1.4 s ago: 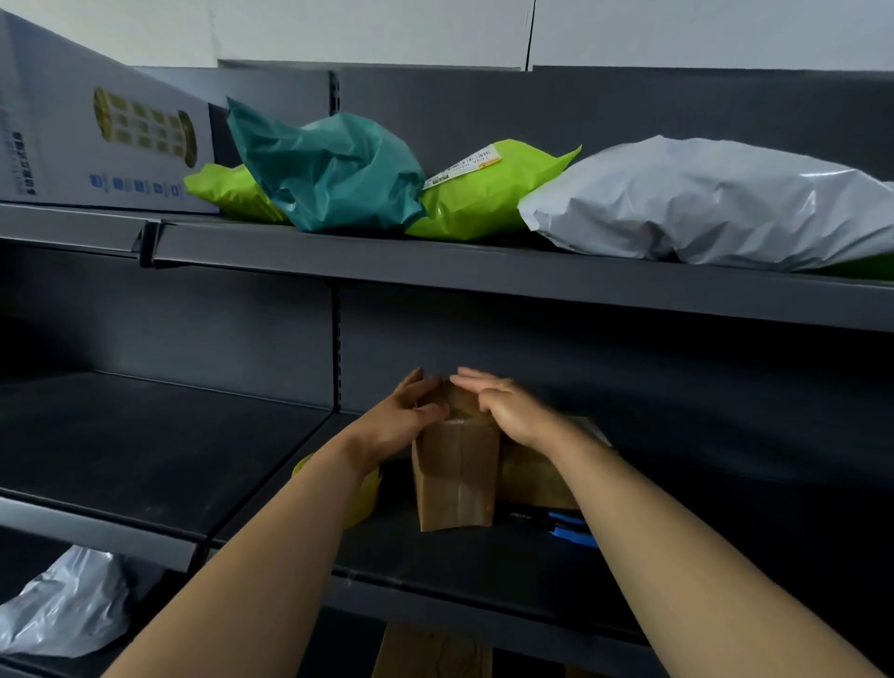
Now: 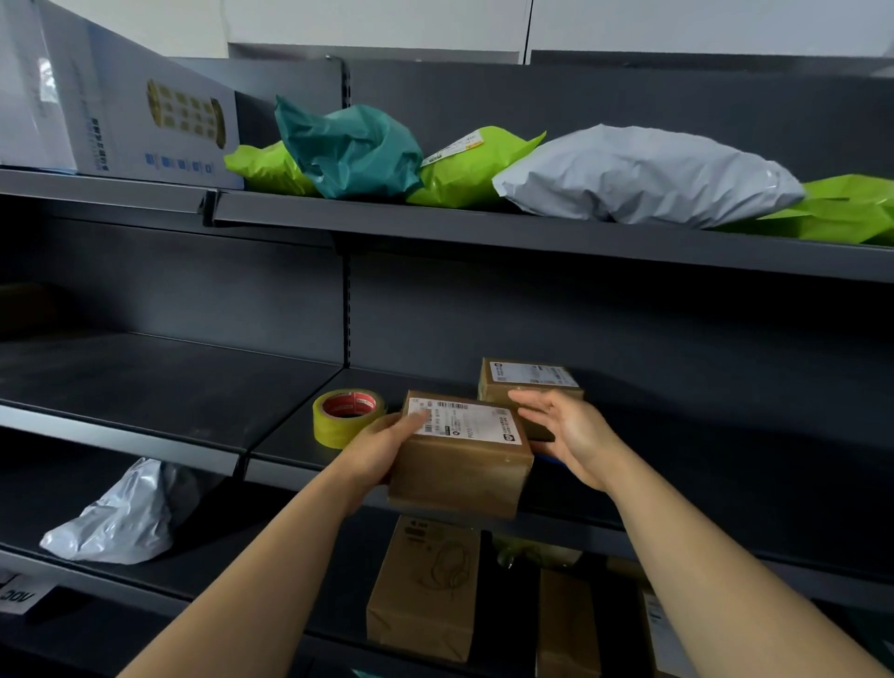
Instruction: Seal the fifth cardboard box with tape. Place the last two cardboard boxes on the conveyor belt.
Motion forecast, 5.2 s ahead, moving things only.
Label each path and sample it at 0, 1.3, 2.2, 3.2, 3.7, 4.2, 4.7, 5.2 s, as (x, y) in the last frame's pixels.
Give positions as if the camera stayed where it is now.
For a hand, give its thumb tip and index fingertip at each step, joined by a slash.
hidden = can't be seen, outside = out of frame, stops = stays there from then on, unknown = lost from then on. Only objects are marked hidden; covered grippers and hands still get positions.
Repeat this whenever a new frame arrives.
small cardboard box with white label: (461, 452) (463, 427) (445, 391) (662, 469) hidden hidden hidden hidden
small labeled cardboard box with yellowish tape: (528, 389) (530, 392) (556, 379) (837, 543) hidden hidden hidden hidden
left hand: (426, 409)/(425, 423) (430, 379)/(429, 409) (431, 358)/(409, 359) (651, 420)/(648, 418) outside unknown
right hand: (533, 394)/(507, 391) (560, 371)/(565, 384) (581, 354)/(587, 361) outside/(856, 505) unknown

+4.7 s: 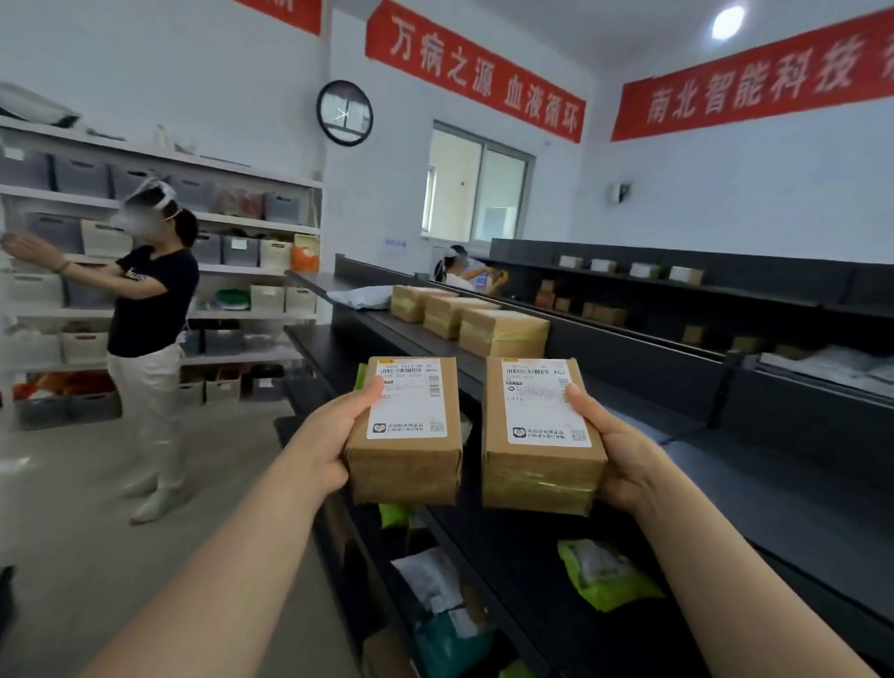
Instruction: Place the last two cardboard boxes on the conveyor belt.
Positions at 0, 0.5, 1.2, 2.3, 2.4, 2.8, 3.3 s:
small cardboard box with white label: (407, 428) (445, 352) (528, 347) (551, 353) (550, 352) (543, 349) (540, 347)
small labeled cardboard box with yellowish tape: (541, 432) (554, 371) (608, 369) (617, 378) stops
left hand: (388, 381)/(399, 393) (438, 316)/(447, 328) (534, 318)/(530, 328) (563, 337)/(562, 329) (561, 340)/(559, 330) (552, 338)/(554, 328) (547, 333)/(544, 323)
right hand: (561, 391)/(542, 407) (568, 338)/(563, 358) (621, 336)/(618, 360) (616, 348)/(639, 370) (607, 352)/(634, 366) (608, 349)/(661, 361) (624, 349)/(666, 361)

